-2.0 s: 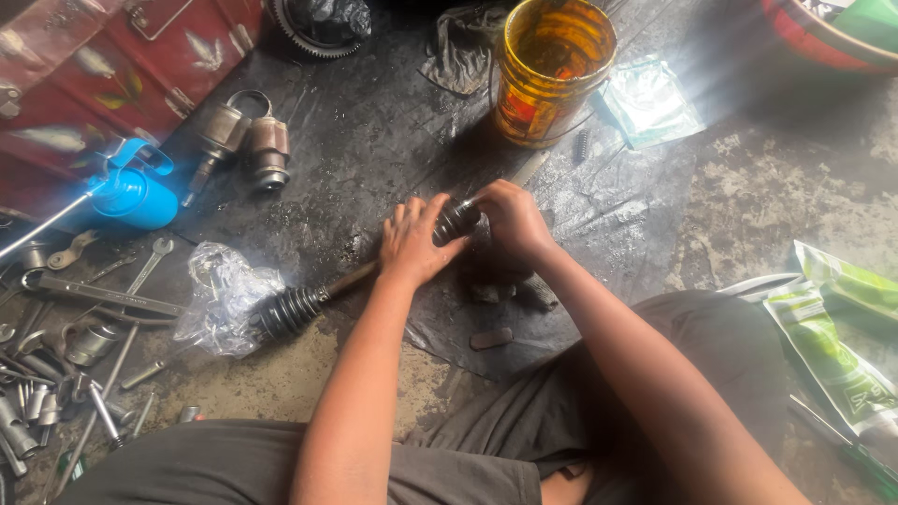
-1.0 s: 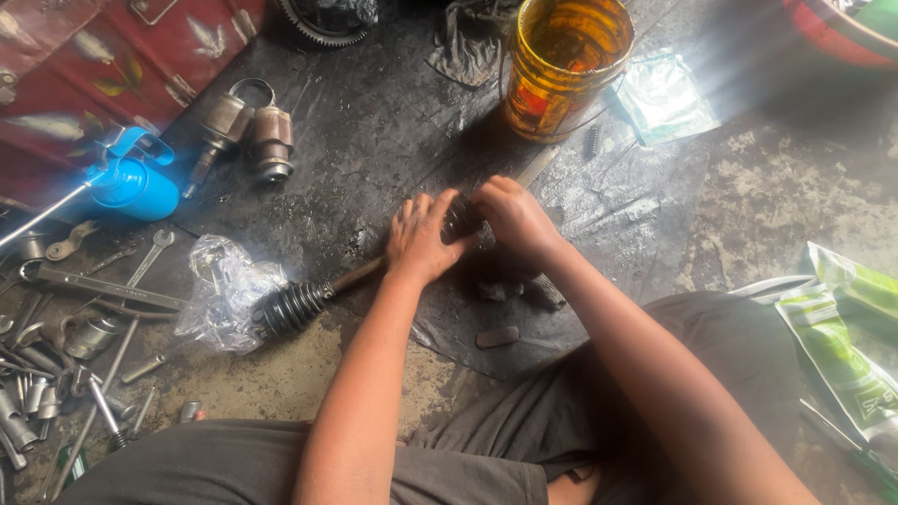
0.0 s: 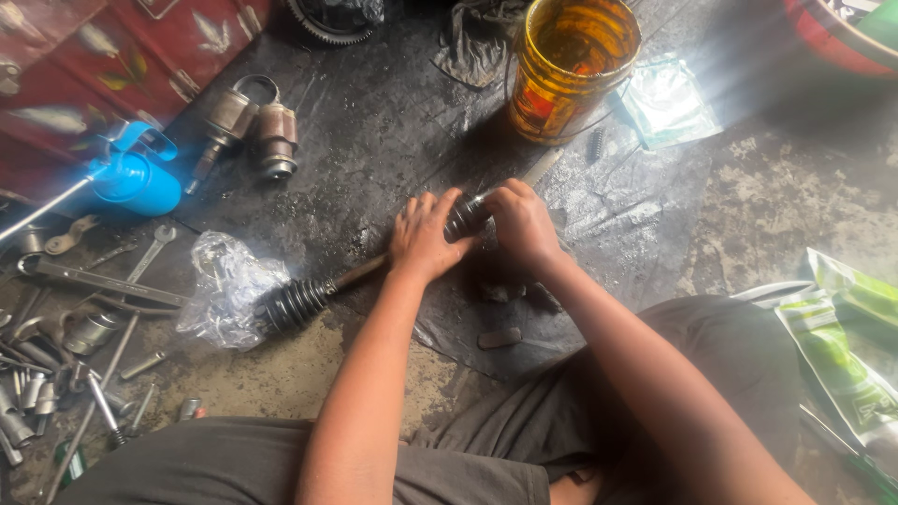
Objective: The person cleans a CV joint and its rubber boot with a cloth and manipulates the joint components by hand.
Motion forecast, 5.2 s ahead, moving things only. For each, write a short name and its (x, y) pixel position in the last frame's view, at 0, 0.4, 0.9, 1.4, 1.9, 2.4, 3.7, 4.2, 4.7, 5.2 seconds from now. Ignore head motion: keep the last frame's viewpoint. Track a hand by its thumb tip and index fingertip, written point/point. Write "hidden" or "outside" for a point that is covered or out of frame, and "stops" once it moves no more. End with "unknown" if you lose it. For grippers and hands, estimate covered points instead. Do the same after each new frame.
right hand: (495, 205)/(489, 204) (498, 211)/(493, 210) (501, 199)/(499, 196) (486, 203)/(483, 201) (515, 196)/(511, 191) (497, 207)/(486, 201) (501, 198)/(495, 191) (489, 195)/(477, 191) (493, 205)/(479, 200) (487, 199)/(480, 193)

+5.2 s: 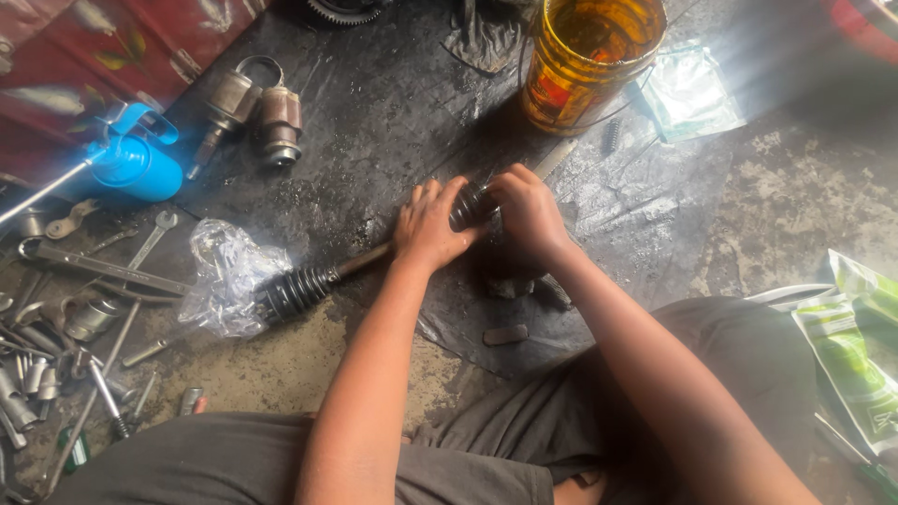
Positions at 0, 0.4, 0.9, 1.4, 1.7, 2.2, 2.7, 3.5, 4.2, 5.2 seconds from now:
dark grey cleaning cloth: (522, 272) (520, 277) (516, 278) (530, 260) (531, 260) (534, 255) (517, 233) (526, 204) (582, 244) (524, 275)
left hand: (479, 235)/(461, 177) (482, 236)/(464, 179) (480, 237)/(463, 182) (481, 240)/(457, 181) (491, 200)/(471, 186) (514, 216)/(512, 221) (393, 116)/(416, 122) (486, 128)/(507, 150) (557, 236)/(556, 249) (489, 218)/(469, 176)
right hand: (498, 194)/(491, 188) (515, 207)/(498, 201) (511, 206)/(494, 201) (540, 178)/(533, 172) (542, 176)/(538, 163) (603, 122)/(592, 119) (562, 237)/(569, 247) (564, 245)/(544, 179) (648, 158)/(604, 165) (518, 202)/(490, 185)

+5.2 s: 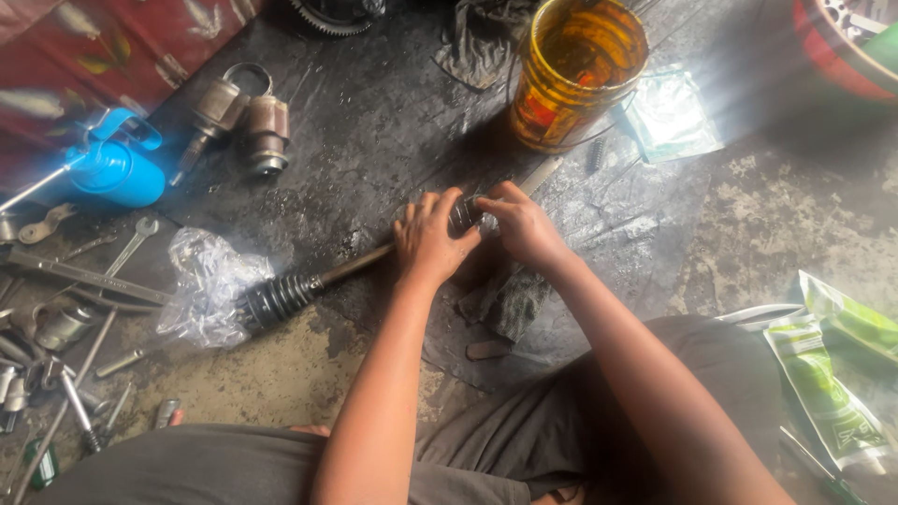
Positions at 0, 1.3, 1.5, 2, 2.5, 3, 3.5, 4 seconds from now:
right hand: (505, 218)/(477, 201) (501, 231)/(482, 209) (503, 222)/(480, 200) (507, 218)/(475, 197) (517, 209)/(501, 195) (503, 226)/(476, 218) (509, 221)/(485, 212) (523, 220)/(500, 200)

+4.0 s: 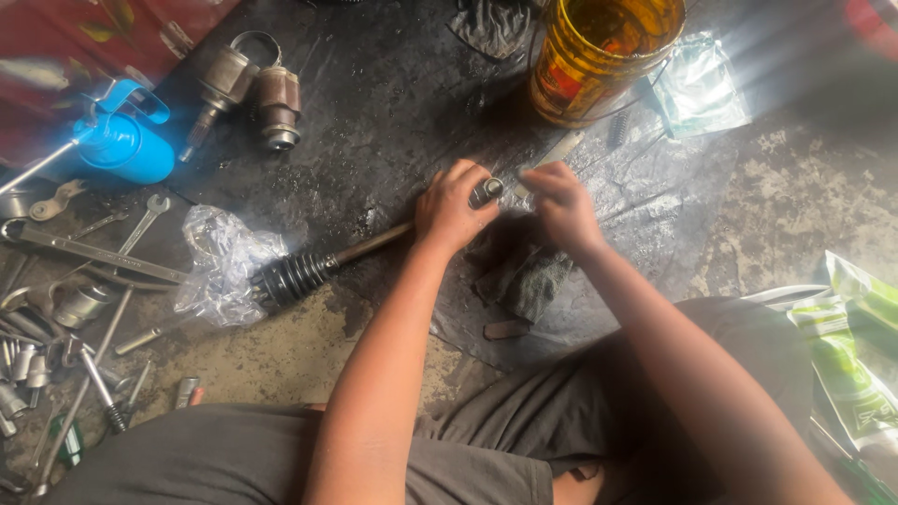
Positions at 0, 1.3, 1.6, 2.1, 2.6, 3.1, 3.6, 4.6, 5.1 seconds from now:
CV axle shaft with black rubber boots: (368, 247) (364, 229) (356, 207) (350, 205) (365, 226) stops
left hand: (495, 206)/(487, 180) (477, 154)/(460, 146) (445, 111)/(435, 120) (477, 165)/(453, 130) (497, 209)/(490, 178) (493, 206)/(494, 177) (489, 203)/(490, 181) (489, 210)/(487, 184) (492, 211)/(489, 182)
right hand: (545, 198)/(521, 176) (560, 173)/(545, 149) (541, 179)/(525, 154) (539, 183)/(522, 163) (546, 180)/(531, 158) (536, 196)/(509, 184) (514, 227)/(499, 211) (515, 203)/(503, 184) (527, 203)/(500, 182)

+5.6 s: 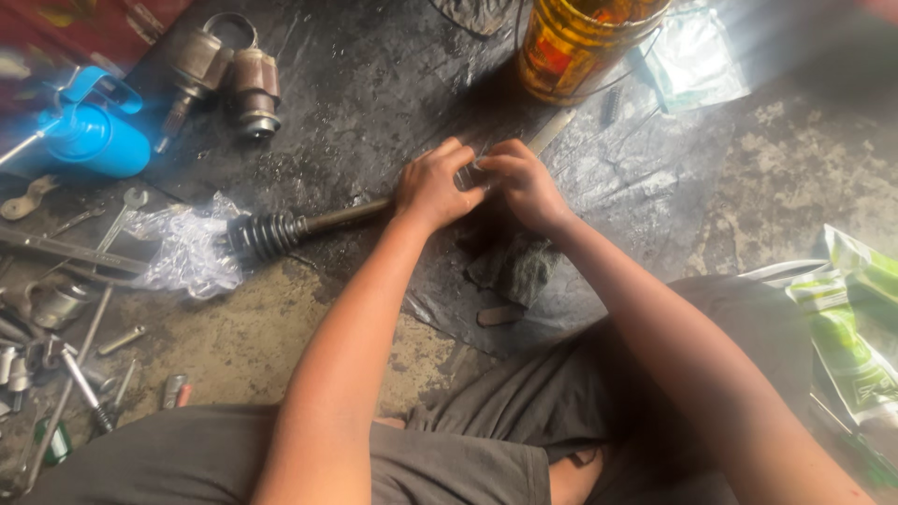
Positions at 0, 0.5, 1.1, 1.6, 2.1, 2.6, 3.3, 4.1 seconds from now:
dark grey cleaning cloth: (511, 261) (510, 266) (511, 267) (507, 266) (509, 258) (512, 255) (515, 254) (517, 238)
left hand: (481, 192)/(472, 161) (478, 196)/(474, 159) (476, 195)/(471, 165) (476, 193)/(472, 165) (477, 191)/(469, 163) (479, 192)/(472, 157) (480, 199)/(475, 141) (473, 209)/(459, 149)
right hand: (507, 180)/(481, 163) (509, 179)/(485, 163) (499, 192)/(481, 183) (499, 194)/(477, 181) (526, 157)/(518, 133) (506, 178)/(487, 166) (500, 191)/(478, 180) (556, 127)/(555, 117)

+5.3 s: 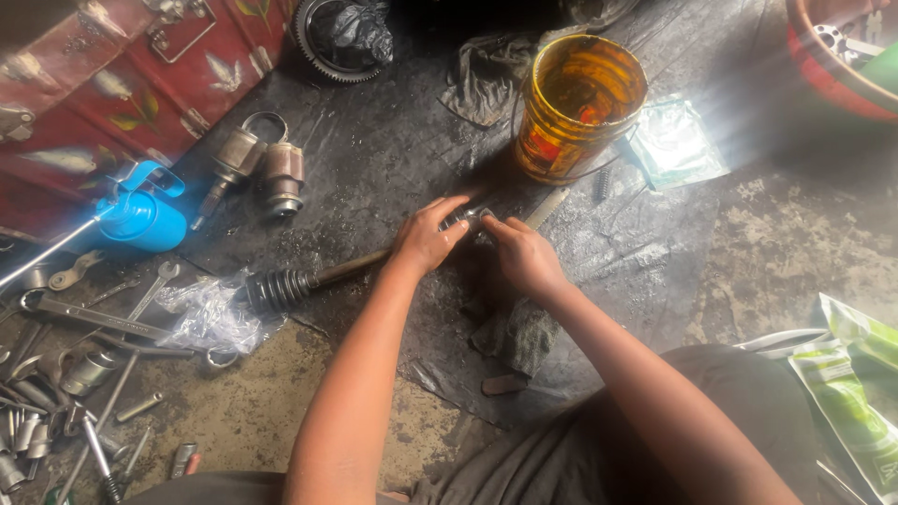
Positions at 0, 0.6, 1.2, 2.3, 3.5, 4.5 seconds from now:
CV axle shaft with black rubber boots: (352, 265) (348, 283) (353, 263) (362, 279) outside outside
dark grey cleaning cloth: (511, 320) (516, 322) (513, 324) (526, 290) (534, 370) (558, 333)
left hand: (465, 224)/(464, 196) (464, 220)/(467, 199) (463, 218)/(467, 201) (467, 223)/(464, 197) (516, 331)/(516, 334) (546, 261)/(550, 249)
right hand: (503, 239)/(484, 216) (528, 232)/(504, 213) (513, 244)/(487, 218) (557, 202)/(536, 195) (547, 334)/(534, 293) (577, 281)/(581, 224)

